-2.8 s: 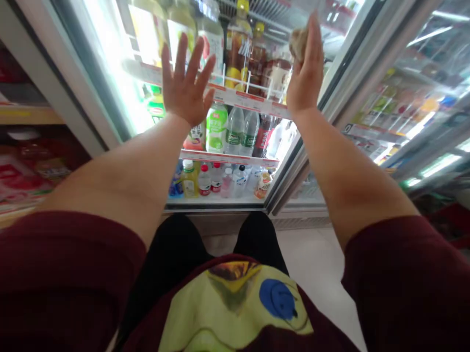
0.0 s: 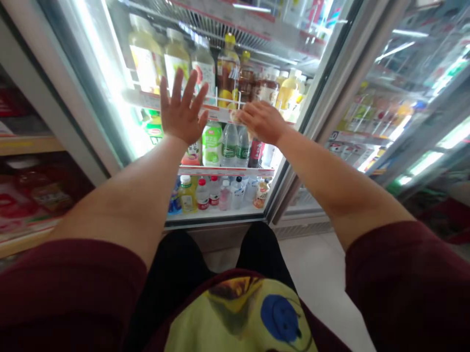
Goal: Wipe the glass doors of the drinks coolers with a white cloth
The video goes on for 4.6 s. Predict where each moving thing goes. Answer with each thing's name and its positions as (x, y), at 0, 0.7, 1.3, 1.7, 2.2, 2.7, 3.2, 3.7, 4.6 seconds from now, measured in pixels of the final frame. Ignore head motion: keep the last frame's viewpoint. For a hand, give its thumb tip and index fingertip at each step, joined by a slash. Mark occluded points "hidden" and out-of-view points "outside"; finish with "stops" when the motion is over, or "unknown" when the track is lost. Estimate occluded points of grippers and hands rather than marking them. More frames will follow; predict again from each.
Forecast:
crumpled white cloth: (237, 117) (251, 91) (222, 107) (237, 136) (258, 132) (206, 91) (172, 75) (159, 52) (172, 80)
left hand: (210, 112)/(205, 84) (211, 113)/(205, 84) (212, 113)/(203, 85) (211, 113)/(205, 86) (179, 120)/(169, 90) (159, 128)/(142, 99) (159, 129)/(141, 99) (158, 129)/(140, 105) (144, 135)/(123, 114)
right hand: (245, 113)/(237, 107) (255, 101)/(247, 88) (230, 103)/(220, 93) (247, 129)/(236, 124) (265, 131)/(258, 120) (215, 112)/(201, 91) (180, 109)/(160, 76) (169, 91)/(152, 60) (181, 113)/(170, 82)

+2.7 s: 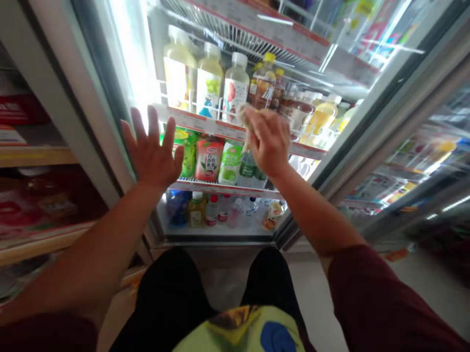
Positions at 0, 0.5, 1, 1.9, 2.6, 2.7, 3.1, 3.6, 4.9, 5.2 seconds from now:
crumpled white cloth: (245, 117) (212, 100) (203, 76) (210, 104) (234, 186) (259, 168) (249, 194) (258, 202) (270, 158) (277, 173)
left hand: (185, 151)/(174, 119) (185, 151)/(172, 120) (184, 150)/(169, 124) (168, 157)/(149, 131) (206, 186)/(200, 166) (208, 189)/(202, 171) (206, 187)/(202, 171) (228, 200)/(233, 187) (267, 176)/(278, 164) (272, 185)/(283, 176)
right hand: (249, 140)/(239, 117) (213, 135)/(200, 101) (205, 116)/(194, 83) (212, 138)/(208, 107) (242, 188)/(234, 181) (264, 177)/(261, 165) (261, 196)/(256, 186) (265, 208)/(264, 196) (279, 188)/(293, 176) (280, 189)/(293, 177)

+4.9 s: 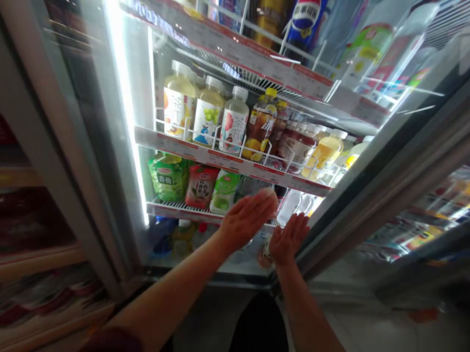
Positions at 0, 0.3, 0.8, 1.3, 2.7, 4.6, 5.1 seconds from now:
crumpled white cloth: (267, 197) (274, 213) (244, 214) (211, 204) (188, 88) (168, 203) outside
left hand: (262, 218)/(275, 206) (268, 228)/(281, 219) (234, 226)/(248, 218) (211, 220)/(216, 205) (176, 136)/(201, 93) (156, 217)/(175, 208) outside
right hand: (278, 228)/(295, 217) (279, 229)/(294, 218) (278, 229)/(294, 220) (277, 229)/(294, 219) (266, 179)/(284, 157) unknown

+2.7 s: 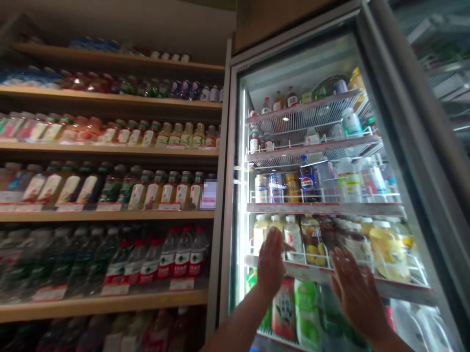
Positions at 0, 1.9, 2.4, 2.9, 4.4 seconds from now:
crumpled white cloth: (275, 231) (272, 308) outside hidden hidden
left hand: (272, 253)/(281, 233) (268, 321)/(276, 315) outside unknown

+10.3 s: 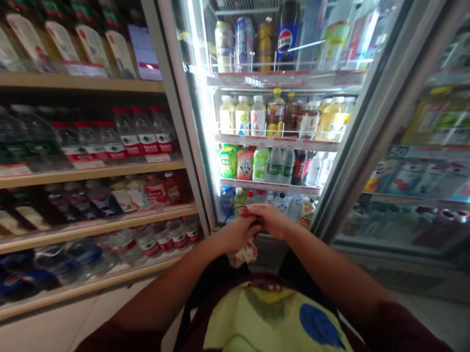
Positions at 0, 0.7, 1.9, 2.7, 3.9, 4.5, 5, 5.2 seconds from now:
crumpled white cloth: (243, 253) (198, 234) (216, 237) (220, 227) (217, 281) (169, 314) outside outside
thin black cable: (256, 223) (325, 139) (250, 212) (200, 206) (201, 242) (211, 252) (186, 297) (183, 327)
left hand: (263, 227)/(259, 228) (222, 205)/(217, 215) (232, 222)/(218, 184) (222, 202)/(225, 208) (219, 249)/(209, 233) (191, 293)/(180, 266) (184, 306)/(187, 299) (187, 334)/(187, 323)
right hand: (247, 206)/(244, 211) (341, 154)/(337, 151) (242, 209)/(245, 208) (239, 204)/(237, 192) (213, 253)/(205, 249) (214, 258)/(218, 261) (196, 288)/(197, 295) (209, 320)/(210, 325)

